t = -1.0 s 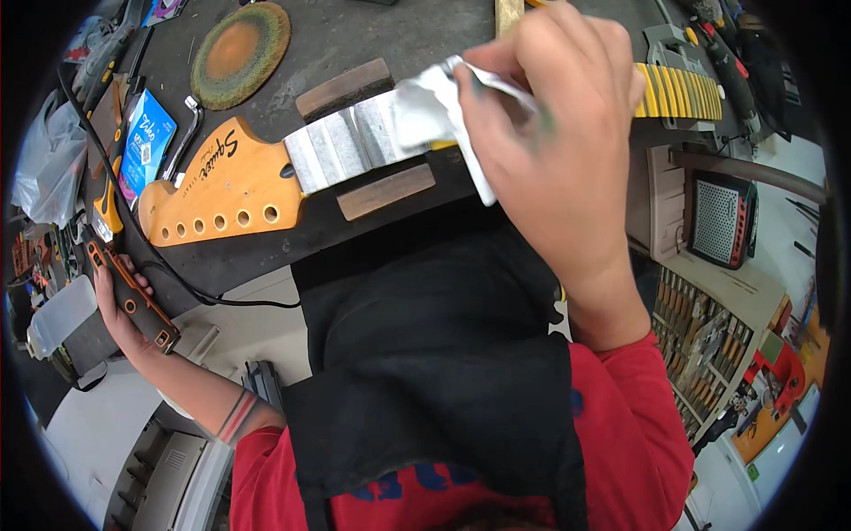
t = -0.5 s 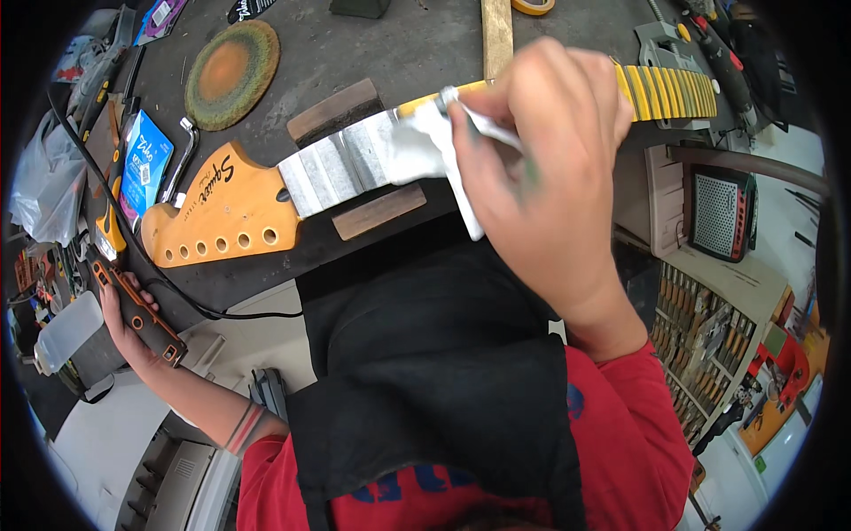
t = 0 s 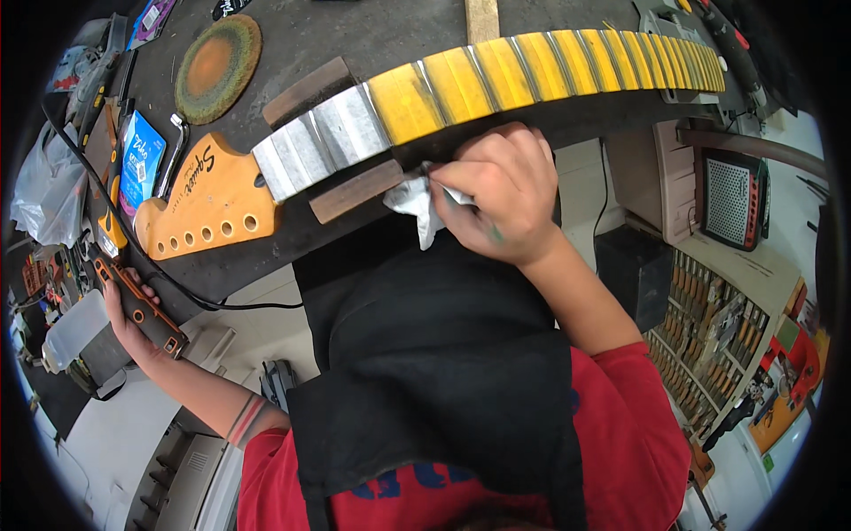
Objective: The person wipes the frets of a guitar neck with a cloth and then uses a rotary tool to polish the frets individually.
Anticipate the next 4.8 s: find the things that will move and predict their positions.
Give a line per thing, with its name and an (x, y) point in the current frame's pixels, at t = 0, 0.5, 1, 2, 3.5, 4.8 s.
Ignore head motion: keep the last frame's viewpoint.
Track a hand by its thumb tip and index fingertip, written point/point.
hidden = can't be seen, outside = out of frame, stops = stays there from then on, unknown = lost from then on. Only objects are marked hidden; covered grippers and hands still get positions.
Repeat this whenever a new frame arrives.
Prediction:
white cloth: (419, 202) (413, 192) (411, 188) (415, 197) (403, 196) (505, 204)
orange and black rotary tool: (142, 311) (140, 304) (140, 301) (148, 306) (146, 294) (120, 219)
left hand: (108, 281)/(118, 261) (107, 277)/(118, 262) (106, 274)/(117, 258) (111, 278)/(122, 264) (112, 268)/(122, 261) (133, 228)/(109, 230)
right hand: (436, 180)/(440, 174) (427, 167)/(430, 167) (430, 163)/(432, 163) (437, 167)/(433, 165) (415, 175)/(422, 170) (518, 183)/(513, 175)

